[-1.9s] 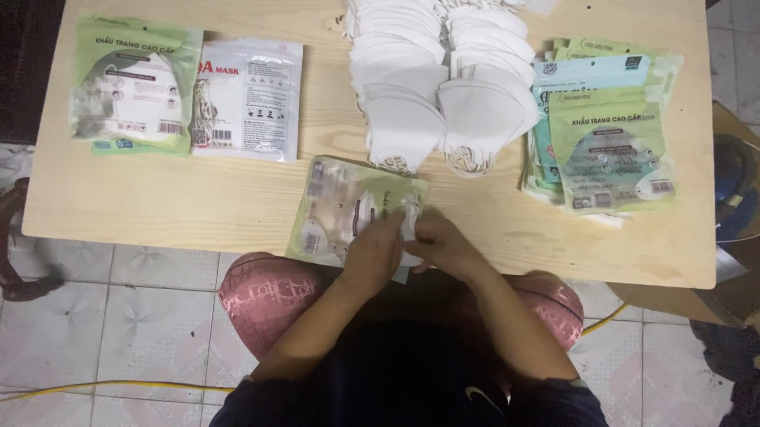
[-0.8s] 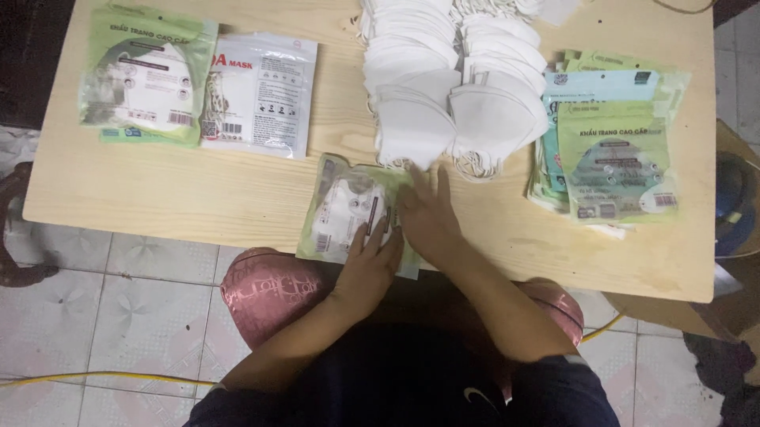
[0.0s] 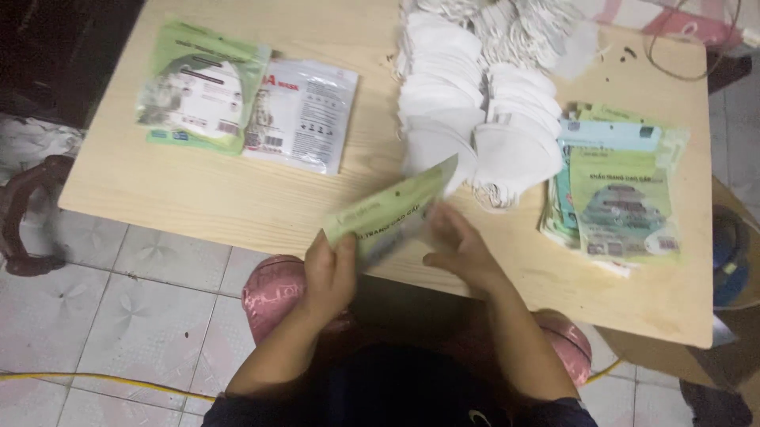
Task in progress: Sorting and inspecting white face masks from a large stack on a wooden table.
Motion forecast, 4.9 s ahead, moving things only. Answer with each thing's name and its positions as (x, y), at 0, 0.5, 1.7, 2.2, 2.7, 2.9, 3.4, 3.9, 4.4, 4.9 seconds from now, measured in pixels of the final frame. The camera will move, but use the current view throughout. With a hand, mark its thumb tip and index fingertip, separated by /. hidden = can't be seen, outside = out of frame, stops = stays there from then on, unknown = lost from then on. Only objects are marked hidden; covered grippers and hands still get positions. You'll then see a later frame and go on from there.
green mask pouch: (389, 216) (314, 142) (302, 110) stops
bunch of white face masks: hidden hidden hidden hidden hidden hidden (439, 161) (443, 183) (412, 187) (413, 193)
left hand: (346, 238)/(354, 220) (209, 103)/(193, 85) (377, 240)/(383, 229) (443, 379)/(457, 348) (507, 340)/(492, 333) (468, 293)/(449, 292) (397, 170)/(397, 177) (432, 188)/(421, 165) (387, 167)/(396, 160) (391, 170)/(399, 162)
right hand: (414, 267)/(438, 206) (325, 165)/(353, 147) (339, 217)/(346, 175) (401, 354)/(377, 324) (429, 325)/(411, 299) (447, 241)/(429, 215) (455, 176)/(468, 147) (453, 194)/(459, 188) (456, 161)/(459, 148) (451, 160)/(454, 142)

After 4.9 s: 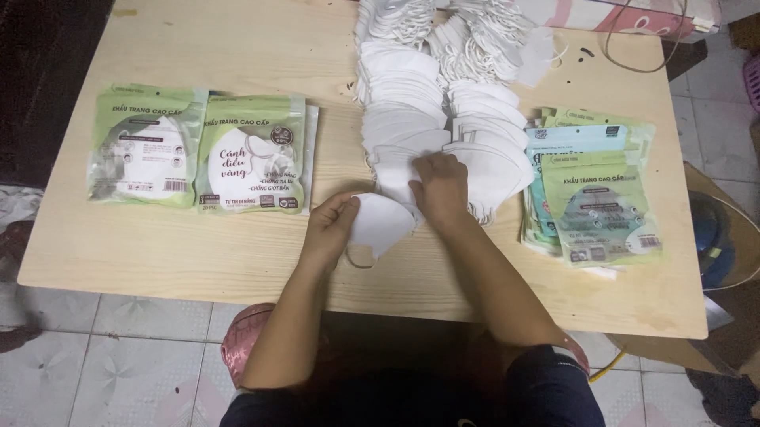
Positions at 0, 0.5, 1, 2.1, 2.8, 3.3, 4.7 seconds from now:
white folded face mask: (401, 170) (414, 172) (398, 231) hidden hidden hidden hidden
white folded face mask: hidden hidden (405, 170) (401, 170) (428, 188) (453, 266) hidden
right hand: (415, 181)/(414, 163) (434, 177)/(440, 155) (404, 216)/(402, 209) (412, 185)/(413, 168) (447, 179)/(449, 175) (445, 234)/(452, 220) (411, 182)/(417, 161)

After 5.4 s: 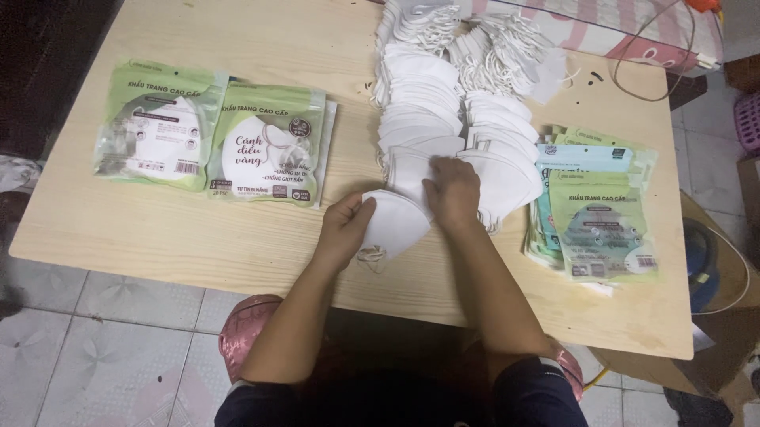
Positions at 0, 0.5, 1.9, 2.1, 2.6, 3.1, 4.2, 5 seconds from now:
white folded face mask: (413, 170) (414, 173) (406, 238) hidden hidden hidden hidden hidden
white folded face mask: hidden hidden (418, 169) (418, 169) (413, 170) (442, 171) (402, 232) hidden
left hand: (365, 204)/(372, 198) (367, 204)/(376, 199) (379, 205)/(391, 203) (371, 201)/(382, 196) (368, 204)/(377, 196) (366, 198)/(377, 194) (370, 198)/(388, 199) (376, 207)/(355, 167)
right hand: (428, 180)/(432, 164) (427, 180)/(431, 161) (404, 220)/(405, 211) (425, 184)/(427, 180) (421, 182)/(426, 164) (459, 168)/(475, 149) (402, 212)/(403, 199) (401, 209)/(405, 183)

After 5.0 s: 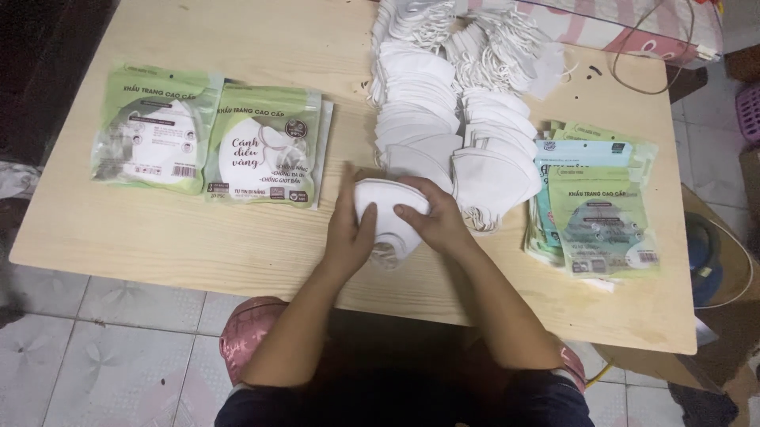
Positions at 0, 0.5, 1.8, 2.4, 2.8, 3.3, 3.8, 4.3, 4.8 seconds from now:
bunch of white face masks: (389, 215) (377, 207) (385, 222) (386, 216) (388, 218) (394, 226) stops
white folded face mask: (418, 163) (410, 166) (415, 226) (409, 213) (417, 215) (409, 227) (407, 233) hidden hidden
left hand: (371, 205)/(349, 166) (355, 203)/(370, 189) (358, 195)/(375, 195) (360, 196)/(379, 198) (363, 198)/(382, 201) (367, 198)/(387, 201) (368, 202)/(373, 223) (366, 201)/(380, 199) (396, 222)/(372, 175)
right hand: (397, 207)/(400, 181) (419, 185)/(430, 152) (428, 204)/(433, 193) (429, 199)/(434, 187) (433, 200)/(438, 187) (419, 205)/(419, 195) (417, 207)/(418, 197) (402, 213)/(410, 193) (399, 212)/(407, 190)

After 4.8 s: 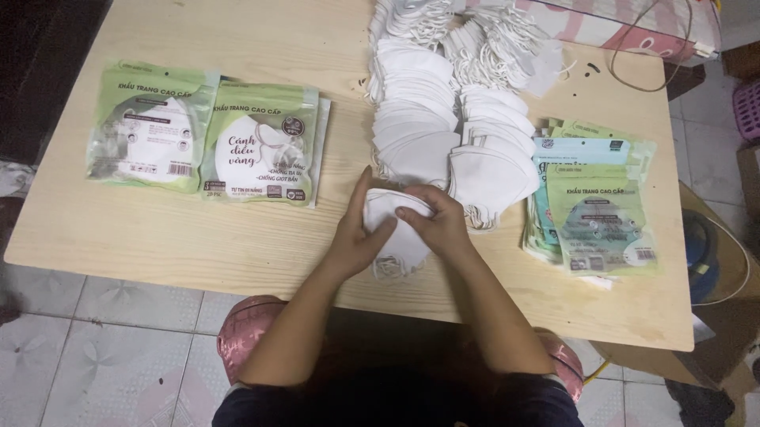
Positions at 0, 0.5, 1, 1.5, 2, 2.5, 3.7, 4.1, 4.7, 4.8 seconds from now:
bunch of white face masks: (397, 228) (403, 225) (412, 231) (412, 233) (405, 229) (405, 234) (404, 229) (412, 235) stops
white folded face mask: (487, 178) (487, 178) (486, 181) (486, 184) (478, 203) (428, 236) hidden hidden hidden hidden
white folded face mask: hidden hidden hidden hidden hidden (490, 178) (474, 220) (432, 237) hidden hidden
left hand: (394, 219)/(371, 172) (382, 217)/(396, 205) (393, 221)/(405, 208) (393, 223)/(407, 211) (390, 223)/(402, 209) (393, 216)/(401, 212) (386, 215)/(394, 218) (390, 217)/(400, 218) (383, 213)/(391, 208) (388, 219)/(393, 213)
right hand: (398, 210)/(405, 188) (472, 187)/(485, 164) (484, 194)/(504, 163) (485, 193)/(507, 164) (483, 206)/(498, 194) (430, 225)/(435, 216) (483, 210)/(484, 205) (436, 220)/(441, 224) (445, 307)/(454, 321) (454, 286)/(458, 292)

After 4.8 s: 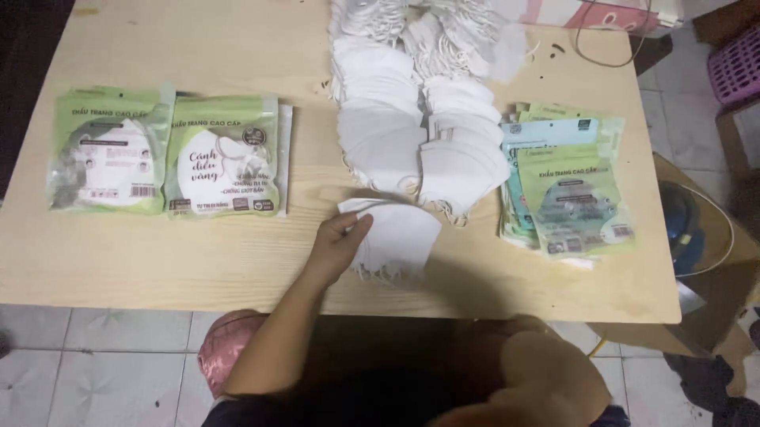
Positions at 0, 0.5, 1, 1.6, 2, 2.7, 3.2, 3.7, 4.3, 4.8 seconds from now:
white folded face mask: (454, 171) (453, 173) (454, 169) (459, 172) (460, 172) (410, 235) hidden hidden hidden hidden
white folded face mask: hidden hidden hidden hidden hidden (469, 168) (469, 168) (461, 173) (480, 171) (406, 236)
right hand: (425, 284)/(430, 290) (456, 177)/(472, 152) (468, 175)/(471, 162) (470, 180)/(481, 157) (476, 177)/(485, 167) (413, 225)/(414, 215) (441, 188)/(442, 172) (469, 181)/(483, 157) (506, 163)/(508, 161) (411, 220)/(409, 216)

